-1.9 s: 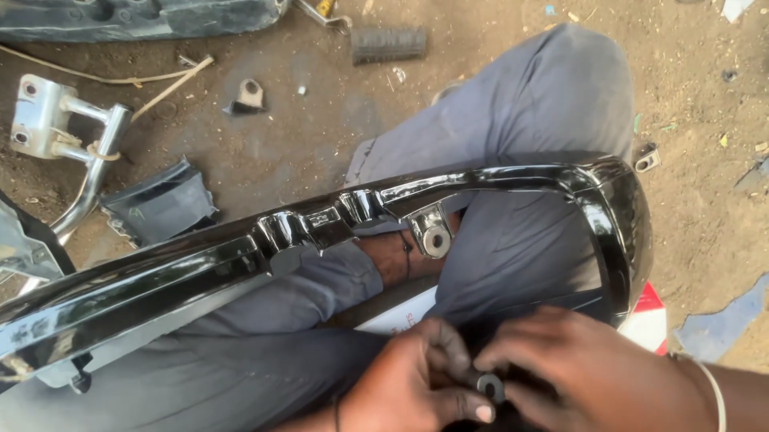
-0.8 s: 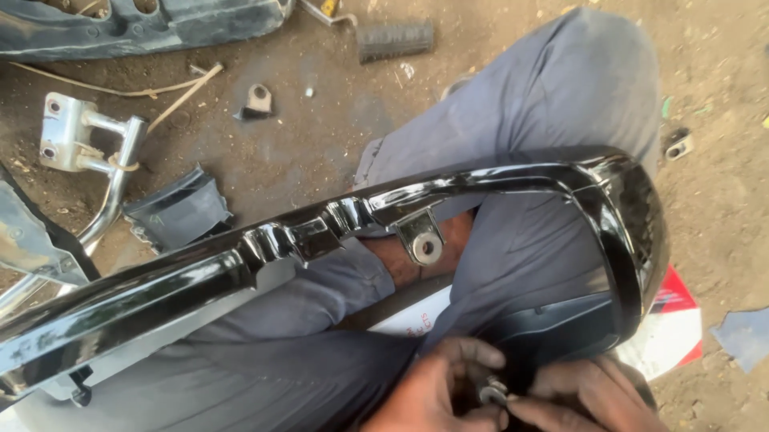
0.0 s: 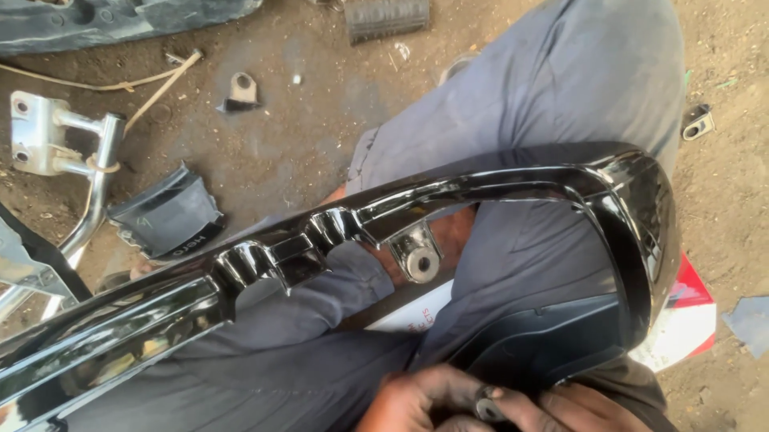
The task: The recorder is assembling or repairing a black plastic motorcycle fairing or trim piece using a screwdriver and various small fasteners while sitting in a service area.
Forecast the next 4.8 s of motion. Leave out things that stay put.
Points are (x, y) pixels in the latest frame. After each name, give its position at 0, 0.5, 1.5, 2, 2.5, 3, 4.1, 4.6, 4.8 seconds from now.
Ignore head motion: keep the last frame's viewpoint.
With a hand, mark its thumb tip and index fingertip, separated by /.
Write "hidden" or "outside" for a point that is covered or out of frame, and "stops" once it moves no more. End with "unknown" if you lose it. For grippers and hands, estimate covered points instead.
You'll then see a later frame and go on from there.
glossy black motorcycle fairing: (375, 214) (381, 215) (364, 203) (364, 207) (369, 199) (385, 194) (366, 206) (364, 197) (364, 195)
black rubber grommet: (488, 409) (484, 404) (476, 394) (473, 391) (471, 378) (495, 379) (484, 395) (475, 387) (473, 384)
left hand: (486, 419)/(486, 398) (487, 419)/(468, 401) (481, 416)/(481, 392) (493, 414)/(491, 384) (488, 399)/(480, 379) (497, 396)/(492, 369) (490, 411)/(484, 373) (485, 410)/(484, 372) (483, 407)/(479, 378)
right hand: (532, 415)/(506, 387) (523, 423)/(504, 413) outside/(508, 402) (517, 420)/(494, 392) (516, 420)/(486, 371) (529, 414)/(502, 360) (509, 419)/(493, 384) (499, 426)/(499, 386) outside/(491, 389)

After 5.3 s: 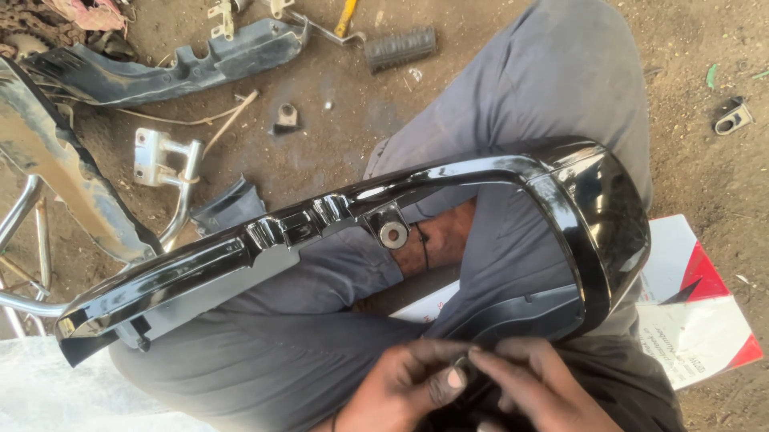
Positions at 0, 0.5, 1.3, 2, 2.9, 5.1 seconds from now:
glossy black motorcycle fairing: (363, 196) (361, 189) (353, 185) (348, 185) (339, 199) hidden
black rubber grommet: (461, 361) (462, 355) (458, 358) (453, 359) (446, 369) hidden
small metal collar bushing: (328, 104) (328, 104) (328, 104) (328, 104) (328, 104) (222, 90)
left hand: (458, 377)/(475, 355) (460, 373)/(464, 363) (433, 345)/(450, 352) (435, 337)/(449, 356) (432, 350)/(453, 364) unknown
right hand: (487, 417)/(480, 357) (493, 419)/(473, 360) (500, 429)/(483, 358) outside/(470, 410) (459, 394)/(450, 354) (240, 95)/(235, 89)

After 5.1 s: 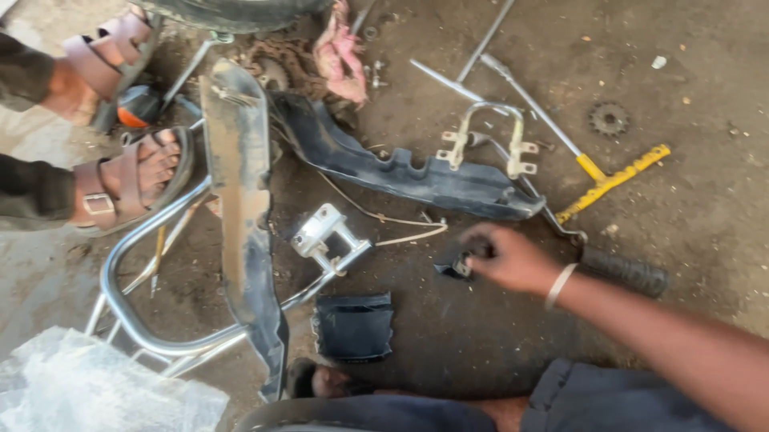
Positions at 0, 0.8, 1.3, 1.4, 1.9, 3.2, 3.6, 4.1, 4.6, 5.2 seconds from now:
small metal collar bushing: (466, 254) hidden hidden hidden outside outside outside outside outside outside
right hand: (471, 259)/(465, 246) (636, 310)/(630, 286) outside outside outside outside outside outside outside outside

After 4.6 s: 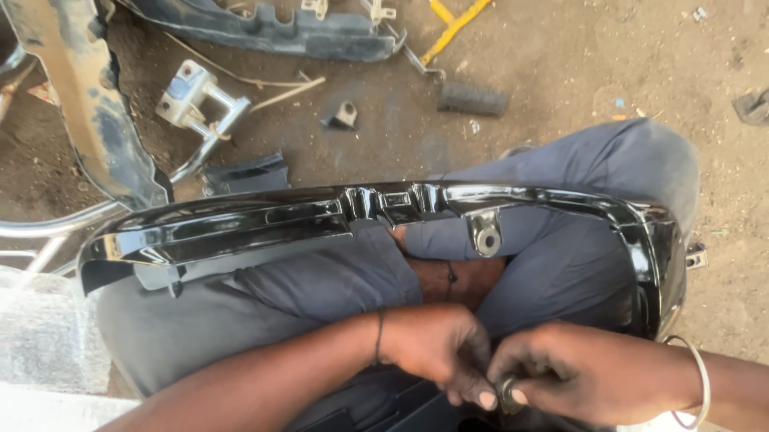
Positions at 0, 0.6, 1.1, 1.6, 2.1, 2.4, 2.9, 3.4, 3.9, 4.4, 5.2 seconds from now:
glossy black motorcycle fairing: (457, 196) (448, 207) (445, 200) (452, 210) (453, 209) (452, 210) (457, 211) (465, 218) (476, 218) (447, 231) (468, 239)
small metal collar bushing: (508, 392) (507, 388) (553, 276) hidden hidden hidden (485, 258) (502, 241) (515, 260) (506, 266) (488, 279)
left hand: (490, 404)/(481, 395) (499, 314)/(496, 298) (464, 246)/(465, 253) (462, 247)/(470, 262) (465, 248)/(474, 262) (463, 247)/(469, 260) (471, 255)/(471, 265) (476, 264)/(478, 275) (500, 291)/(478, 298) (490, 299)/(464, 290) (485, 305)/(478, 301)
right hand: (514, 402)/(504, 401) (508, 398)/(496, 390) (550, 308)/(529, 293) (509, 284)/(493, 247) (521, 280)/(493, 250) (528, 286)/(488, 244) (509, 266)/(497, 249) (511, 261)/(505, 234) (516, 267)/(468, 205) (488, 267)/(438, 200) (503, 295)/(450, 220)

